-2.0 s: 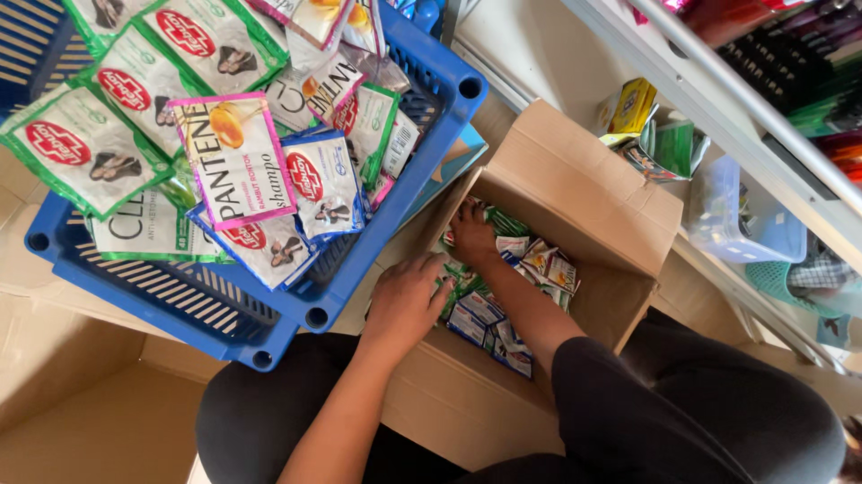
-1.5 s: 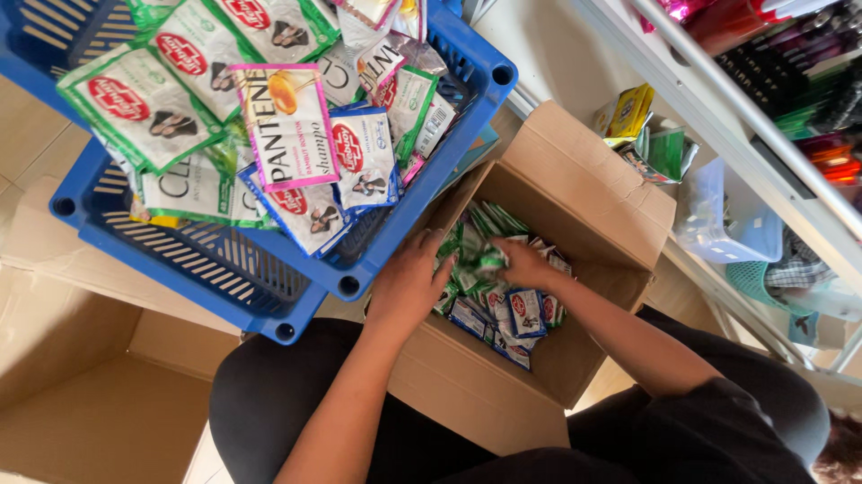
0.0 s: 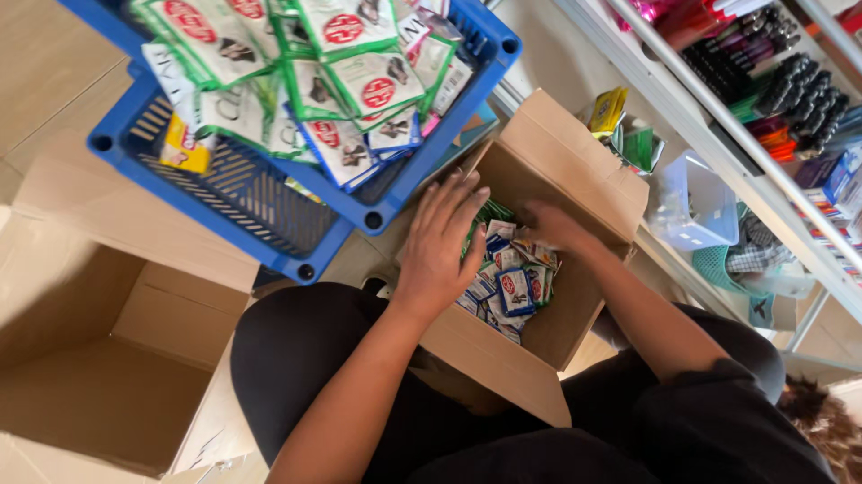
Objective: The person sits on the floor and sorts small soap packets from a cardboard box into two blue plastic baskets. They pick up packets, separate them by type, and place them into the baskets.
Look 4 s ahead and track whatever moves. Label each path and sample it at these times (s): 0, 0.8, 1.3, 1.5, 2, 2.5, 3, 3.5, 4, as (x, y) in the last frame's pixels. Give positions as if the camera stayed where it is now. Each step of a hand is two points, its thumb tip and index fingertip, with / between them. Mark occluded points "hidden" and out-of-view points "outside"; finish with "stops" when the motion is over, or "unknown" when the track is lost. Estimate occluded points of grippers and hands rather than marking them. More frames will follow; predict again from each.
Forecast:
long green Lifebuoy sachet strip: hidden (465, 252) (458, 247) (455, 240) (554, 218) (702, 228) (639, 204) (513, 278) (517, 286)
left hand: (479, 229)/(481, 190) (463, 234)/(461, 214) (460, 230)/(458, 210) (461, 227)/(456, 210) (490, 223)/(488, 186) (527, 251)/(462, 161) (523, 227)/(526, 209) (516, 274)/(489, 237) (383, 246)/(312, 234)
right hand: (519, 236)/(519, 206) (472, 240)/(480, 224) (427, 279)/(441, 239) (446, 253)/(461, 226) (587, 229)/(570, 200) (713, 196)/(700, 131) (663, 248)/(660, 197) (561, 301)/(570, 243) (559, 285)/(551, 250)

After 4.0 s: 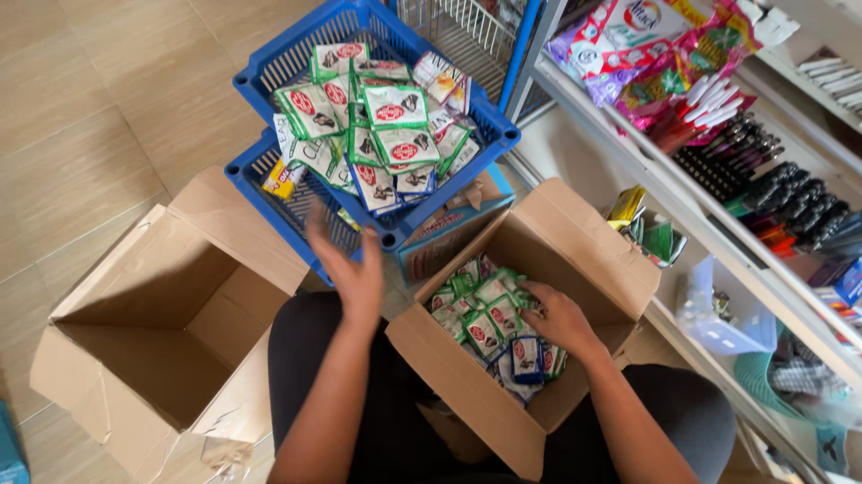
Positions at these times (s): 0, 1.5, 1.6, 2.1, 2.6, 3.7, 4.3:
blue plastic basket: (374, 114) (493, 249) (500, 242) (512, 225) (495, 174) (519, 228) (519, 196)
left hand: (371, 235)/(323, 214) (426, 312)/(427, 293) (445, 310)/(445, 285) (432, 315)/(447, 277) (403, 289)/(400, 251) (438, 199)/(428, 157) (464, 297)/(460, 241)
right hand: (524, 316)/(521, 286) (566, 266)/(577, 228) (548, 262)/(562, 230) (537, 280)/(547, 238) (546, 272)/(557, 242) (555, 275)/(543, 273) (540, 252)/(532, 252)

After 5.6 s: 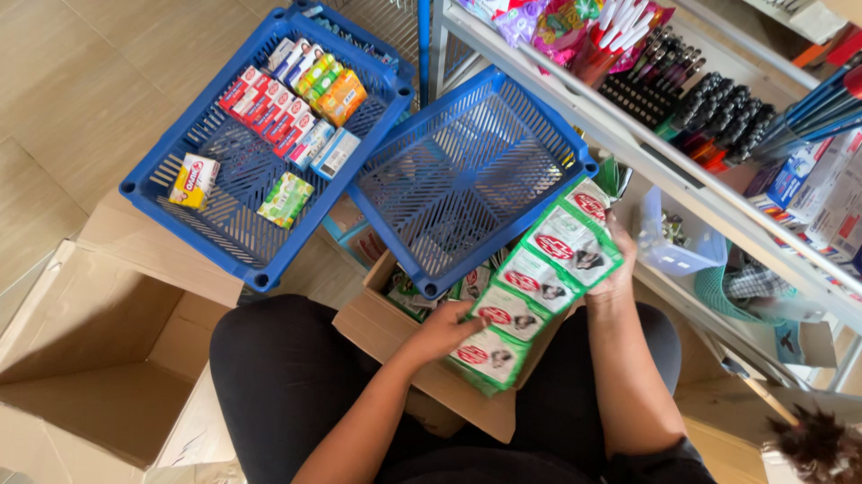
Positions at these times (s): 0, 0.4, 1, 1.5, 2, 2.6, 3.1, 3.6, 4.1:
green and white Lifebuoy sachet strip: (536, 282) (466, 277) (482, 282) (458, 271) (470, 278) (455, 292) (476, 287) (451, 277) (463, 259)
left hand: (486, 321)/(490, 313) (435, 266)/(449, 258) (448, 272)/(447, 256) (449, 274)/(447, 256) (437, 272)/(444, 257) (452, 287)/(449, 265) (446, 278)/(445, 265) (422, 265)/(440, 254) (406, 266)/(427, 255)
right hand: (604, 218)/(581, 201) (475, 284)/(472, 255) (491, 255)/(480, 241) (489, 264)/(477, 233) (478, 270)/(473, 245) (479, 292)/(466, 269) (528, 242)/(530, 234) (495, 261)/(485, 238) (508, 264)/(504, 244)

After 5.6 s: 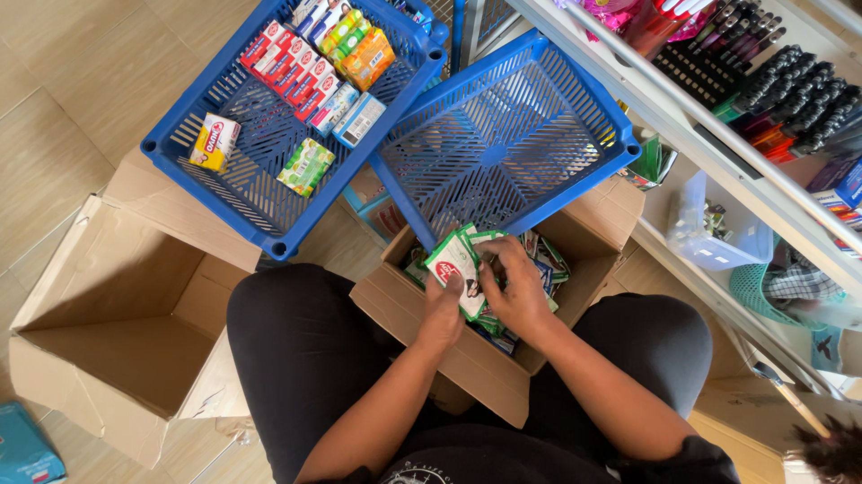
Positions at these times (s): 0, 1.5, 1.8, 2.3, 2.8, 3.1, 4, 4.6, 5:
green and white Lifebuoy sachet strip: (461, 266) (543, 307) (553, 269) (512, 264) (520, 255) (524, 239) (496, 257) (552, 233) (509, 247)
left hand: (461, 269)/(458, 238) (530, 347)/(525, 266) (497, 290)/(506, 279) (512, 316)/(515, 291) (511, 259)/(471, 233) (508, 266)/(511, 254) (466, 254)/(473, 243) (505, 274)/(503, 271) (467, 247)/(482, 235)
right hand: (484, 269)/(482, 250) (551, 267)/(533, 254) (651, 234)/(574, 185) (593, 225)/(574, 194) (531, 246)/(526, 235) (540, 234)/(538, 226) (515, 240)/(528, 244) (586, 212)/(576, 198) (522, 236)/(527, 219)

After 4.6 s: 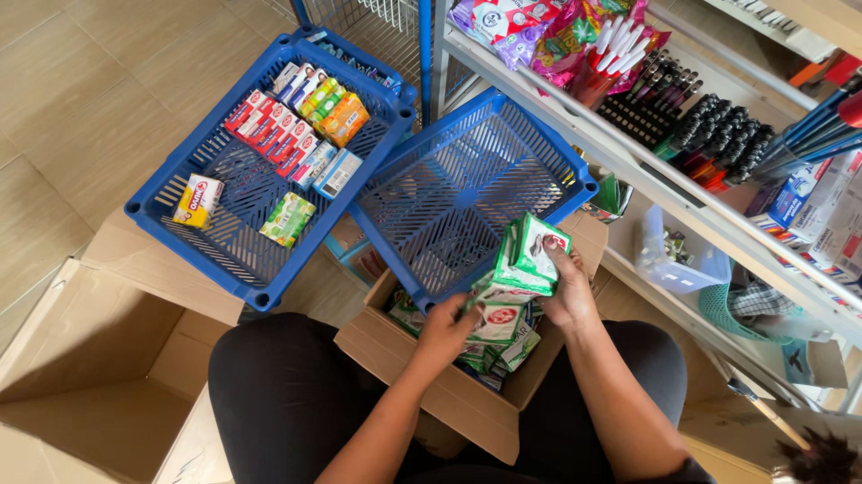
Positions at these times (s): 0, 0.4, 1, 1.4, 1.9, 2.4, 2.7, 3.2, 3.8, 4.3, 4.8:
green and white Lifebuoy sachet strip: (523, 266) (483, 283) (479, 286) (524, 263) (477, 288) (488, 290) (448, 309) (365, 234) (341, 209) (355, 210) (372, 209)
left hand: (482, 308)/(480, 305) (444, 283)/(458, 271) (479, 293)/(455, 256) (477, 306)/(477, 293) (473, 300)/(455, 261) (457, 290)/(465, 273) (478, 312)/(462, 281) (454, 322)/(432, 274) (460, 336)/(444, 293) stops
right hand: (551, 245)/(542, 233) (494, 270)/(498, 254) (487, 297)/(491, 254) (552, 261)/(547, 230) (482, 297)/(485, 250) (513, 277)/(511, 247) (489, 311)/(491, 256) (447, 229)/(436, 208) (400, 233)/(410, 165) (400, 224)/(421, 160) (422, 200)/(426, 179)

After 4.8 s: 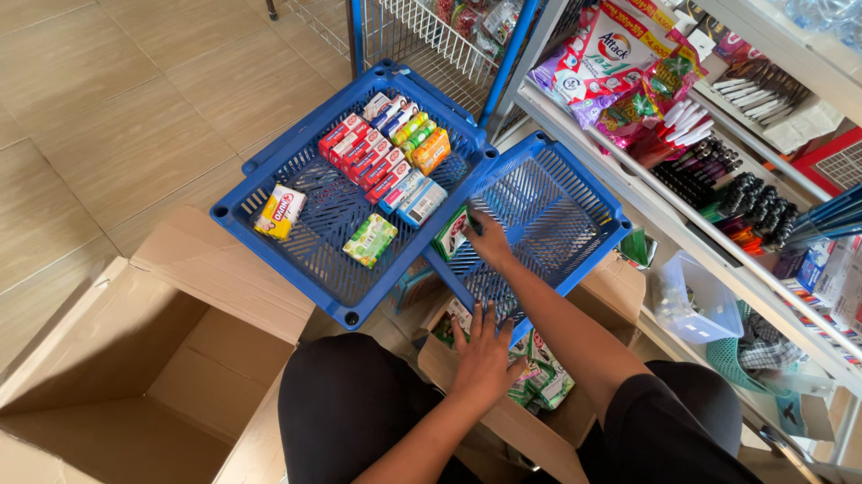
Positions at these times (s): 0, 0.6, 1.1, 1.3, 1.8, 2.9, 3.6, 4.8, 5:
green and white Lifebuoy sachet strip: (454, 233) (457, 230) (453, 229) (456, 226) (458, 232) (498, 240) stops
green and white Lifebuoy sachet strip: hidden hidden hidden hidden hidden (525, 349) (562, 351) (583, 335) (579, 337)
left hand: (522, 360)/(507, 319) (524, 360)/(506, 317) (524, 359)/(507, 316) (524, 358)/(507, 314) (522, 357)/(505, 313) (503, 343)/(487, 309) (540, 369)/(532, 318) (559, 394)/(565, 374) (547, 370)/(553, 359)
right hand: (463, 229)/(467, 210) (471, 238)/(479, 205) (464, 227)/(474, 207) (469, 237)/(480, 201) (465, 227)/(470, 211) (537, 380)/(528, 347) (601, 372)/(582, 355) (611, 311)/(608, 302) (612, 310)/(611, 297)

